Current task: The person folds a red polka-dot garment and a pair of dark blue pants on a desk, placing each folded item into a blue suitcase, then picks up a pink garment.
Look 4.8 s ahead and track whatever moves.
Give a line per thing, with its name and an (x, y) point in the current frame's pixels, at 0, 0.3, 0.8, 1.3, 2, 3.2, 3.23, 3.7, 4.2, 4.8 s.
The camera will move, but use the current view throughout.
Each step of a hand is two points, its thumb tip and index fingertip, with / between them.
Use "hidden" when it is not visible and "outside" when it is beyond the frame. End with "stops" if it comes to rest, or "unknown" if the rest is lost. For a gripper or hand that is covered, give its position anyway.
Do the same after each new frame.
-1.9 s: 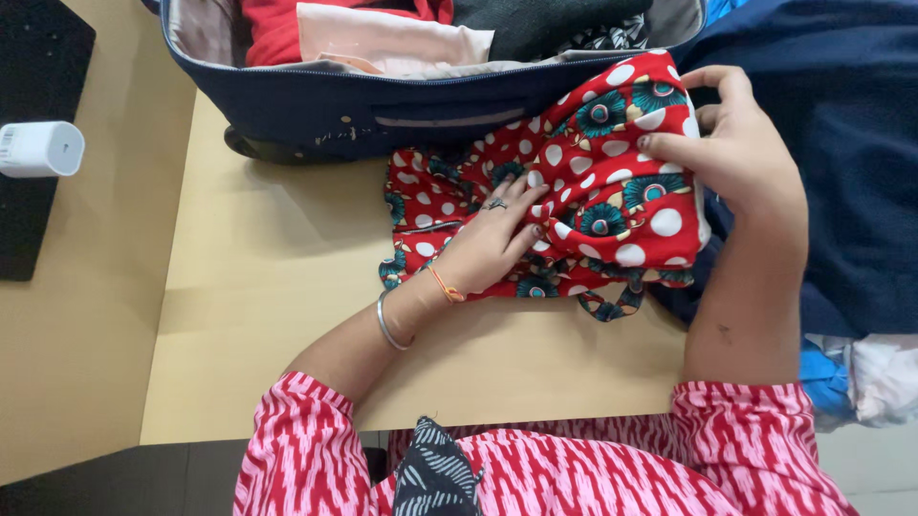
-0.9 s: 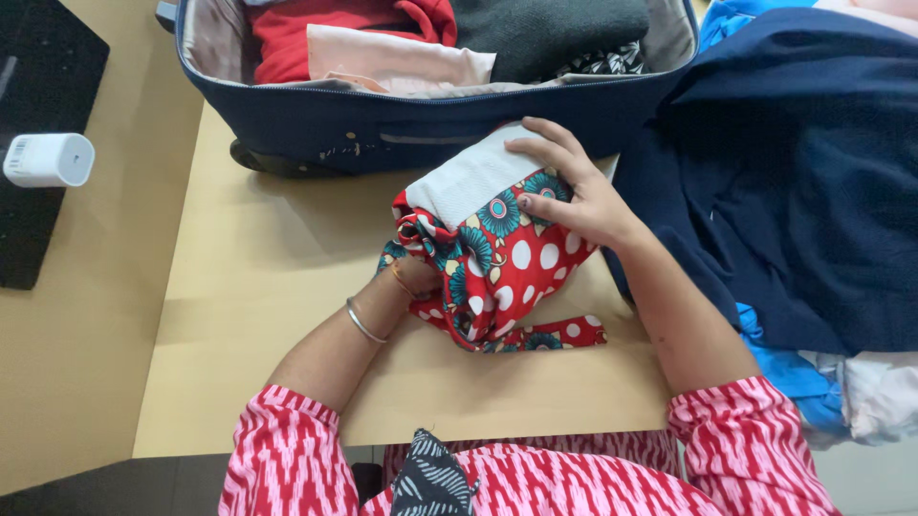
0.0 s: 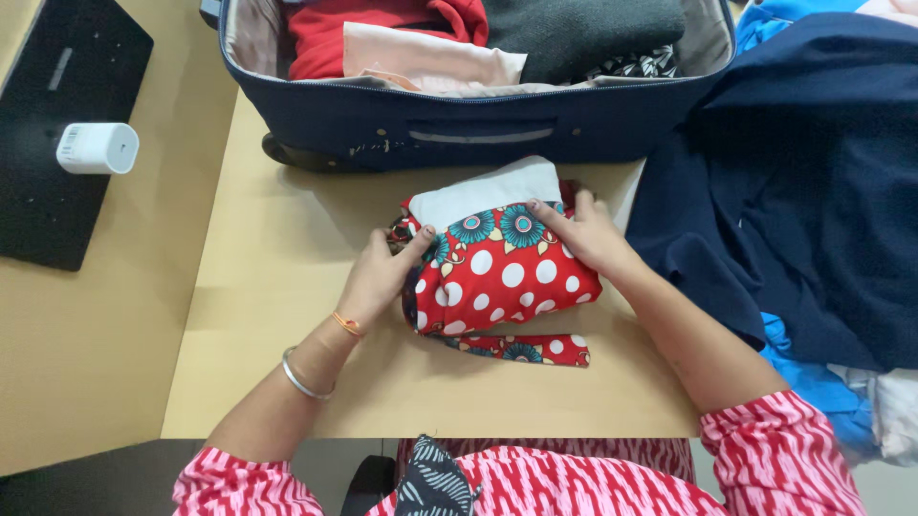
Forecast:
red polka-dot garment: (498, 255) (502, 267) (515, 223) (519, 224) (526, 231) (508, 230) (507, 233) (534, 170) outside outside
left hand: (429, 233)/(395, 246) (441, 241)/(451, 248) (451, 263)/(476, 236) (412, 277)/(402, 278) (606, 182)/(595, 159) (442, 206)/(438, 202) (444, 207)/(445, 204) (471, 191)/(455, 151) outside outside
right hand: (537, 207)/(574, 202) (557, 230)/(547, 219) (594, 269)/(572, 238) (628, 244)/(597, 232) (607, 229)/(595, 223) (552, 214)/(559, 206) (552, 217)/(561, 204) (591, 211)/(603, 177) outside (363, 32)/outside

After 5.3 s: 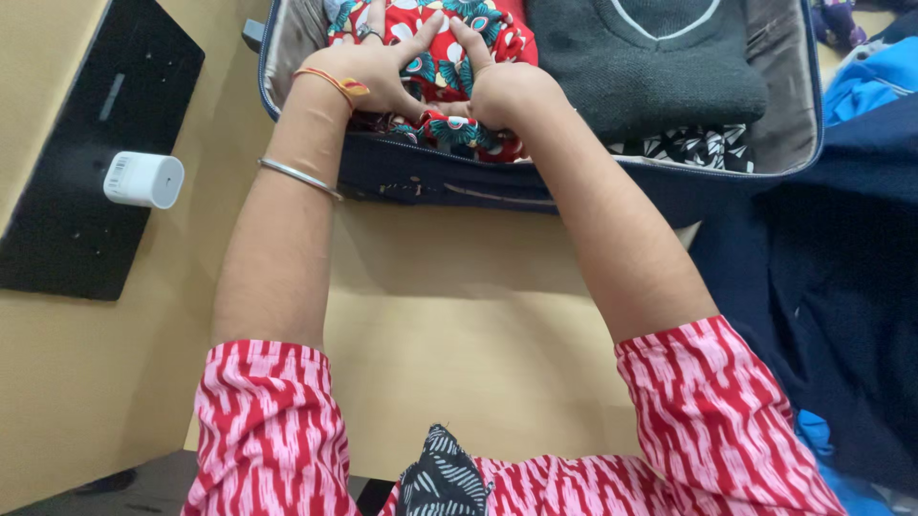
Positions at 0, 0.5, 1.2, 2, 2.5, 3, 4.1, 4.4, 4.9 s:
red polka-dot garment: (433, 72) (436, 70) (447, 114) stops
dark blue pants: (832, 280) (832, 280) (832, 280) (867, 282) (653, 327) (607, 337) (556, 335) (551, 333) (544, 331)
left hand: (426, 130)/(439, 12) (434, 132)/(440, 14) (536, 83)/(540, 48) (634, 172)/(617, 154) (615, 169)/(630, 144) (586, 269)/(576, 232) (523, 259)/(510, 234) stops
right hand: (444, 120)/(467, 18) (442, 122)/(476, 29) (740, 199)/(775, 159) outside (557, 406)/(542, 378) (593, 285)/(638, 242) (538, 277)/(557, 257) stops

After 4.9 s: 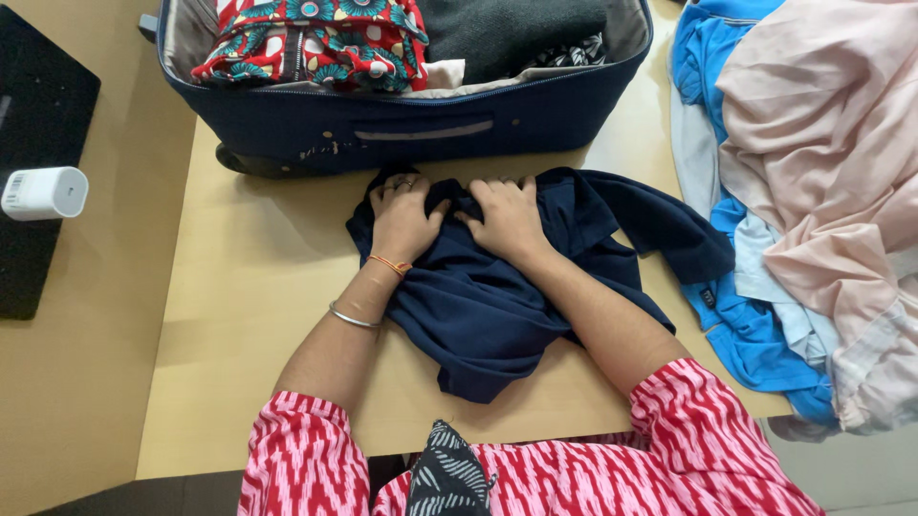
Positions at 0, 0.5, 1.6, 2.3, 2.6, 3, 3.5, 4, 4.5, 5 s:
dark blue pants: (495, 284) (489, 286) (502, 294) (501, 293) (484, 288) (484, 252) (498, 202) (533, 226) (511, 286) (518, 288)
left hand: (446, 204)/(428, 187) (447, 204)/(429, 186) (524, 245)/(477, 181) (463, 310)/(506, 254) (414, 261)/(461, 220) (392, 232)/(417, 183) (317, 140)/(305, 152) (290, 122)/(316, 114) (299, 129)/(319, 115) (341, 188)/(315, 171)
right hand: (462, 216)/(472, 192) (465, 221)/(474, 195) (490, 222)/(473, 178) (487, 214)/(478, 160) (490, 238)/(474, 209) (565, 160)/(566, 149) (549, 197)/(589, 132) (704, 147)/(733, 118) (549, 294)/(560, 274) (517, 212)/(531, 172)

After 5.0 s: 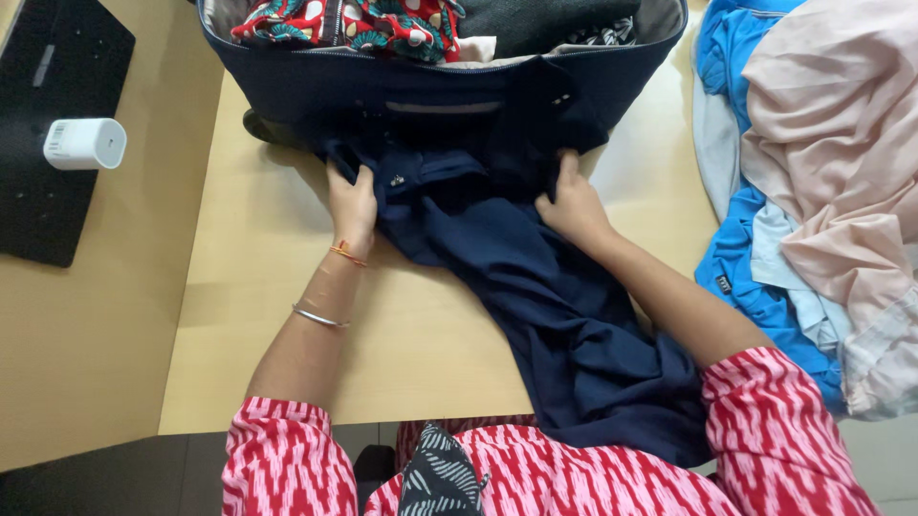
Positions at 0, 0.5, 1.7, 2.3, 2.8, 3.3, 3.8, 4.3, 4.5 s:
dark blue pants: (538, 272) (552, 298) (535, 291) (538, 305) stops
left hand: (365, 160)/(339, 141) (395, 209)/(415, 161) (525, 239)/(532, 225) (520, 231)/(516, 225) (528, 216)/(523, 214) (529, 213)/(526, 211) (529, 217)/(529, 206) (524, 213)/(520, 212) (520, 214)/(515, 214)
right hand: (542, 195)/(560, 155) (593, 211)/(617, 167) (539, 187)/(544, 181) (529, 248)/(545, 236) (529, 235)/(546, 226) (527, 235)/(539, 229) (529, 239)/(549, 232) (527, 237)/(536, 230) (528, 250)/(537, 241)

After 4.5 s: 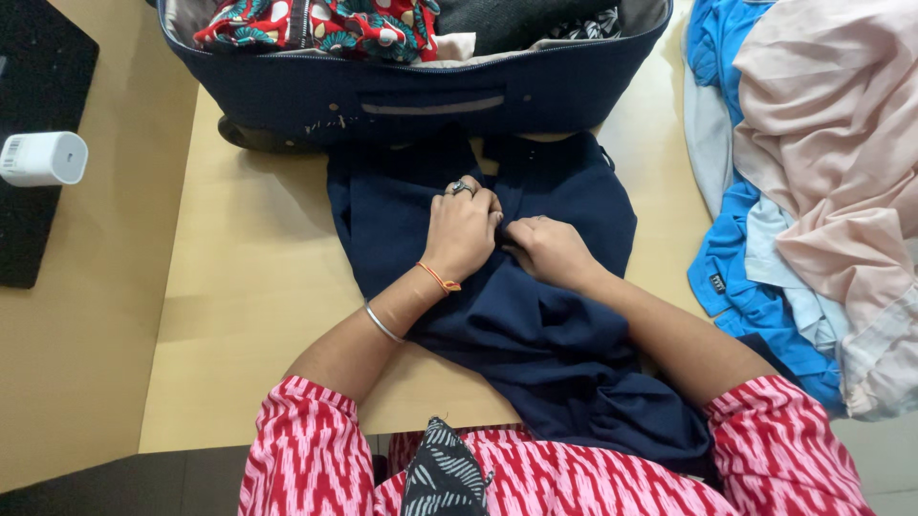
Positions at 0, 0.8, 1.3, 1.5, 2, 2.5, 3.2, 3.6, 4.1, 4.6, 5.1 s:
left hand: (498, 214)/(494, 214) (483, 184)/(477, 182) (491, 189)/(486, 181) (490, 187)/(484, 179) (483, 192)/(470, 148) (458, 169)/(454, 155) (482, 189)/(474, 203) (493, 188)/(489, 181) (494, 195)/(503, 195) (500, 205)/(510, 205) (502, 201)/(495, 208)
right hand: (508, 249)/(517, 240) (512, 307)/(517, 291) (502, 224)/(519, 211) (509, 177)/(525, 141) (512, 183)/(521, 174) (525, 161)/(535, 150) (532, 151)/(547, 130) (530, 153)/(541, 129) (528, 169)/(529, 157) (521, 185)/(522, 175) (522, 193)/(520, 184)

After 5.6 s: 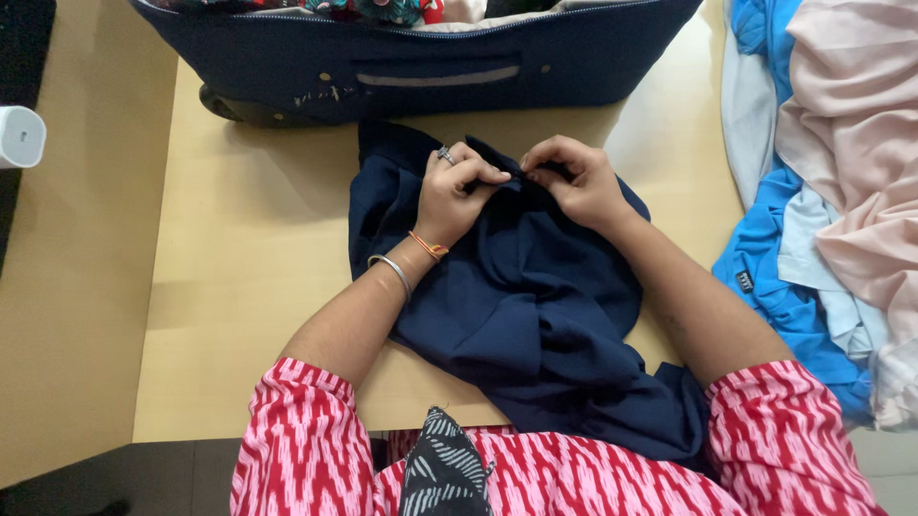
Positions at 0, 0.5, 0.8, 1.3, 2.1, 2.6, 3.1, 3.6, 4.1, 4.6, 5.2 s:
left hand: (501, 179)/(497, 180) (500, 192)/(498, 178) (512, 183)/(502, 173) (503, 172)/(498, 159) (512, 188)/(506, 180) (486, 169)/(498, 167) (488, 176)/(493, 185) (494, 183)/(496, 182) (477, 195)/(466, 162) (476, 173)/(479, 149) (479, 166)/(471, 153)
right hand: (534, 176)/(531, 168) (525, 184)/(517, 174) (526, 176)/(518, 156) (528, 172)/(535, 163) (512, 202)/(518, 160) (538, 166)/(542, 158) (525, 170)/(523, 160) (537, 153)/(528, 148) (502, 190)/(503, 171) (499, 156)/(502, 148) (495, 163)/(493, 150)

